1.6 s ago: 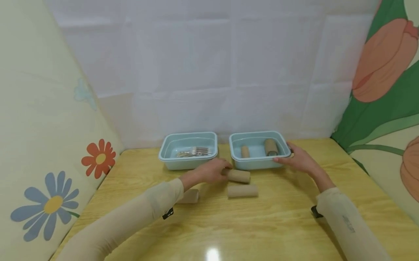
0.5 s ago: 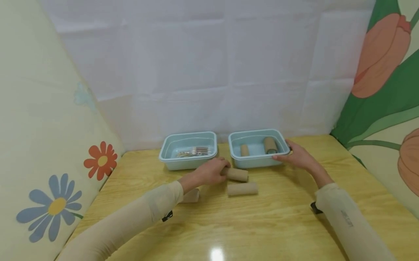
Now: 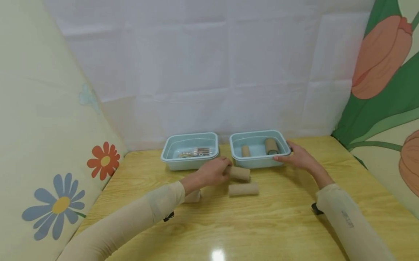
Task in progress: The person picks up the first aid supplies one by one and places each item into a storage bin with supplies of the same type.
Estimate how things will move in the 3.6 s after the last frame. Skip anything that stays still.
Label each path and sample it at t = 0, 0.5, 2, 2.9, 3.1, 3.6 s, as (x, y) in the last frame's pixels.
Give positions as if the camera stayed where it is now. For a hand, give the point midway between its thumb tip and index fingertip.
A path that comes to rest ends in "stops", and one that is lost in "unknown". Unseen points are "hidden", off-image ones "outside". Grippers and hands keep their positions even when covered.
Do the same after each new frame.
cardboard tube: (238, 173) (242, 173) (247, 147) (242, 142) (242, 142) (249, 145)
left hand: (216, 170) (220, 169) (226, 149) (222, 145) (223, 145) (232, 146)

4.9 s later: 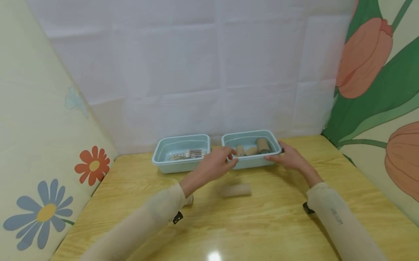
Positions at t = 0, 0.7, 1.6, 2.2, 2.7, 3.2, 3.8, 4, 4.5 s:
cardboard tube: (236, 190) (236, 190) (237, 189) (237, 188) (239, 180) (243, 170) (242, 151) (240, 148) (235, 142)
left hand: (225, 157) (224, 179) (223, 189) (222, 186) (225, 181) (228, 172) (228, 153) (226, 150) (222, 145)

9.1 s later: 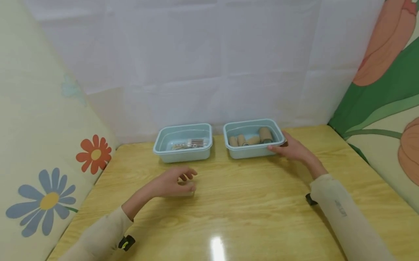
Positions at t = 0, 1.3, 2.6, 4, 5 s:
cardboard tube: (179, 189) (181, 187) (190, 184) (221, 163) (238, 137)
left hand: (183, 179) (176, 185) (186, 175) (215, 156) (228, 129)

